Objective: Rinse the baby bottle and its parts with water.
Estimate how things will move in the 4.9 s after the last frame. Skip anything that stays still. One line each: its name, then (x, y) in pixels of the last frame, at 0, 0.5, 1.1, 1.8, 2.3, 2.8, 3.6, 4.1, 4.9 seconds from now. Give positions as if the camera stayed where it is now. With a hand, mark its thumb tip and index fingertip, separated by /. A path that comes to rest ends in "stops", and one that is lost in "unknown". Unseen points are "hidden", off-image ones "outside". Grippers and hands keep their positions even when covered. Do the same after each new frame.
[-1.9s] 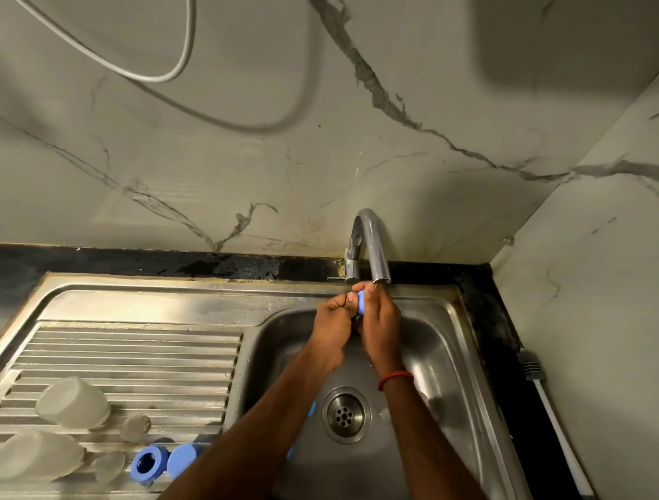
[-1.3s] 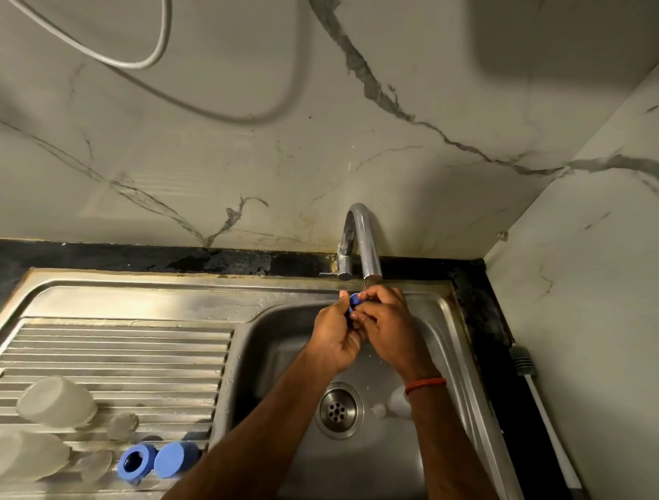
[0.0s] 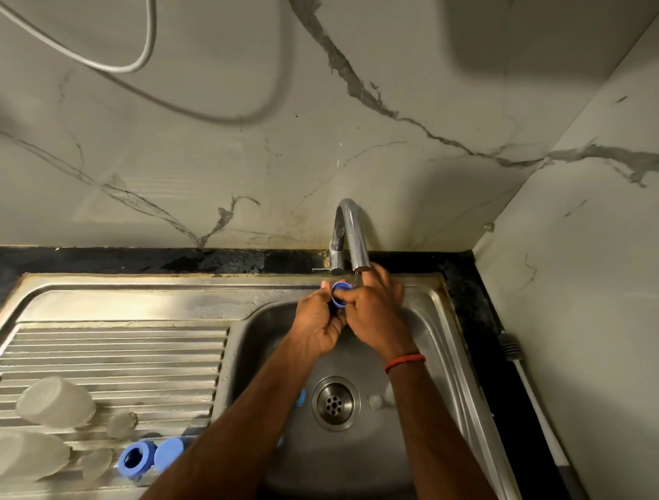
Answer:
blue bottle collar ring: (341, 294) (347, 297) (351, 298) (349, 318) (247, 320) (143, 374) (158, 414) stops
left hand: (326, 285)/(346, 289) (330, 287)/(350, 291) (341, 291)/(344, 292) (329, 330)/(329, 325) (231, 337)/(227, 316) (90, 353)/(91, 338) (75, 375)/(83, 362) (116, 357)/(119, 337) (272, 376)/(273, 343)
right hand: (344, 303)/(337, 290) (346, 305)/(338, 293) (354, 293)/(351, 280) (336, 329)/(343, 306) (230, 334)/(242, 300) (135, 394)/(135, 352) (161, 427)/(154, 396) (156, 395)/(159, 358) (265, 395)/(276, 378)

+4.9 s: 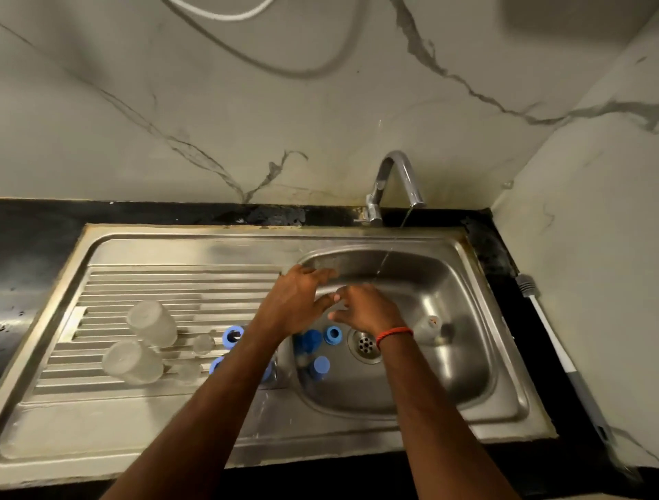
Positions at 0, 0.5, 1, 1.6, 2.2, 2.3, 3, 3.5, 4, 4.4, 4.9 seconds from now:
blue bottle cap: (320, 367) (320, 367) (337, 326) (380, 242) (386, 228) (387, 230) (390, 242) (393, 249) (386, 247) (393, 241) (387, 252)
left hand: (340, 295)/(335, 272) (332, 308)/(326, 286) (338, 282)/(327, 269) (369, 238)/(372, 244) (374, 237)/(389, 239) (374, 234)/(388, 237) (367, 226)/(370, 223) (365, 230)/(369, 234) (363, 234)/(367, 236) stops
right hand: (328, 317)/(333, 306) (323, 369)/(315, 354) (340, 335)/(332, 327) (387, 241)/(381, 229) (388, 230)/(389, 225) (386, 228)/(385, 224) (382, 250)/(388, 228) (385, 261)/(389, 240) (382, 257)/(387, 239) (385, 250)/(391, 231) (383, 258)/(387, 239)

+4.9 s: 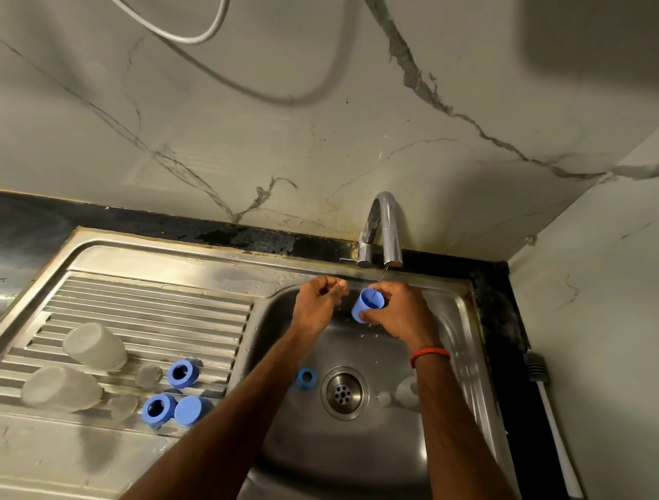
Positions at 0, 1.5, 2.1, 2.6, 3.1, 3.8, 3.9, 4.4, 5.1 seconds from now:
blue bottle cap: (368, 304) (381, 302) (363, 328) (247, 322) (203, 371) stops
left hand: (342, 285)/(346, 287) (366, 308)/(366, 306) (341, 348)/(338, 338) (217, 304)/(229, 298) (143, 321)/(154, 312) (155, 320)/(167, 302) (168, 322)/(179, 300) (261, 345)/(272, 316) (372, 384)/(379, 355)
right hand: (360, 311)/(370, 288) (368, 312)/(375, 286) (353, 342)/(357, 316) (237, 345)/(237, 306) (205, 392)/(186, 353) (220, 378)/(216, 330) (221, 369)/(223, 327) (277, 372)/(292, 335) (385, 400)/(394, 373)

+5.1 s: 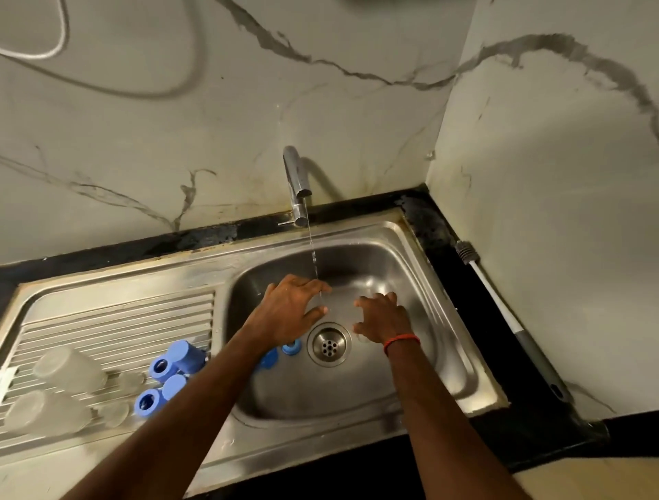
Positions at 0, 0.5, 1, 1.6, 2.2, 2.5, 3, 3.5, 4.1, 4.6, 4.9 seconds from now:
clear baby bottle with printed design: hidden hidden (319, 257) (316, 256) (305, 252) (308, 249) (310, 257) (309, 251) (309, 252) (314, 239) (314, 245)
left hand: (328, 306)/(328, 283) (330, 289)/(329, 268) (308, 260)/(307, 247) (289, 259)/(286, 248) (290, 261)/(291, 252) (288, 261)/(288, 253) (286, 262)/(285, 255) (285, 261)/(284, 255) (287, 263)/(287, 257) (296, 222)/(306, 213) (297, 232)/(302, 239)
right hand: (355, 325)/(357, 303) (380, 321)/(379, 315) (318, 255)/(320, 236) (311, 252)/(312, 240) (303, 252)/(307, 232) (305, 248)/(311, 230) (307, 252)/(314, 234) (305, 250)/(311, 231) (302, 246)/(310, 229) (315, 213)/(310, 215) (298, 221)/(297, 225)

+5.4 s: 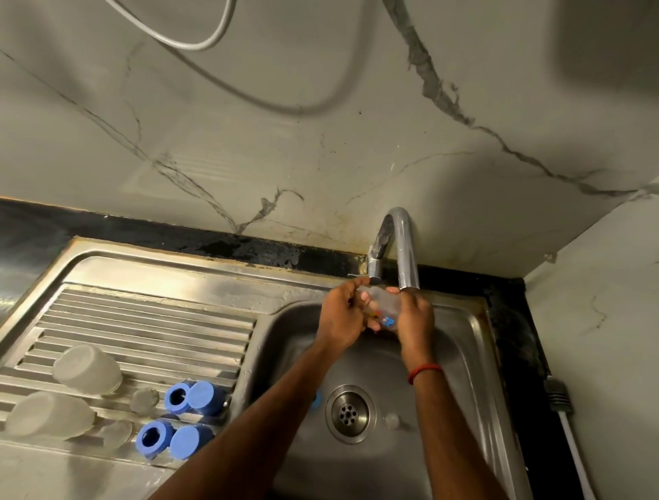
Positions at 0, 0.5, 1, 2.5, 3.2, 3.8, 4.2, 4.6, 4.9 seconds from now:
clear baby bottle with printed design: (380, 306) (382, 320) (380, 320) (378, 318) (379, 308) (378, 307) (391, 328) (368, 316) (378, 317)
left hand: (368, 294)/(370, 280) (375, 288)/(383, 287) (368, 288)/(377, 271) (379, 281)/(379, 292) (388, 317)/(387, 287) (364, 297)/(372, 306) (385, 303)/(379, 304) (363, 290)/(376, 302) (366, 291)/(365, 297)
right hand: (399, 292)/(389, 296) (382, 278)/(369, 298) (378, 273)/(362, 290) (391, 291)/(377, 308) (368, 327)/(378, 288) (371, 307)/(374, 284) (386, 295)/(377, 305) (374, 300)/(371, 295) (379, 291)/(374, 300)

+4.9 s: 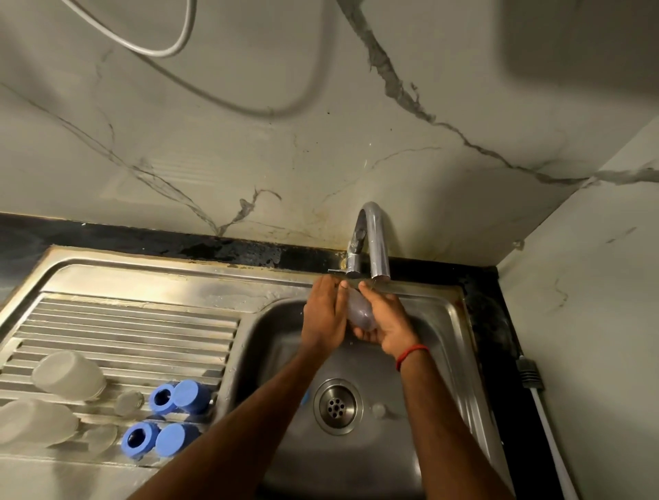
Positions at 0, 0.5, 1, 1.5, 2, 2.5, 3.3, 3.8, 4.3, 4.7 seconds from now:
clear baby bottle with printed design: (357, 307) (366, 310) (365, 338) (334, 353) (222, 303) (101, 324) (101, 336) (107, 339) stops
left hand: (344, 283)/(344, 289) (337, 302)/(342, 305) (333, 334)/(332, 341) (305, 358)/(304, 353) (188, 323)/(196, 306) (62, 315)/(74, 298) (36, 310)/(43, 292) (60, 307)/(66, 284) (170, 311)/(177, 281) (265, 339)/(272, 310)
right hand: (356, 282)/(353, 292) (360, 318)/(368, 290) (356, 340)/(369, 316) (312, 352)/(339, 320) (205, 323)/(218, 269) (91, 347)/(81, 294) (87, 361)/(82, 309) (115, 357)/(108, 294) (202, 340)/(215, 290) (293, 365)/(307, 328)

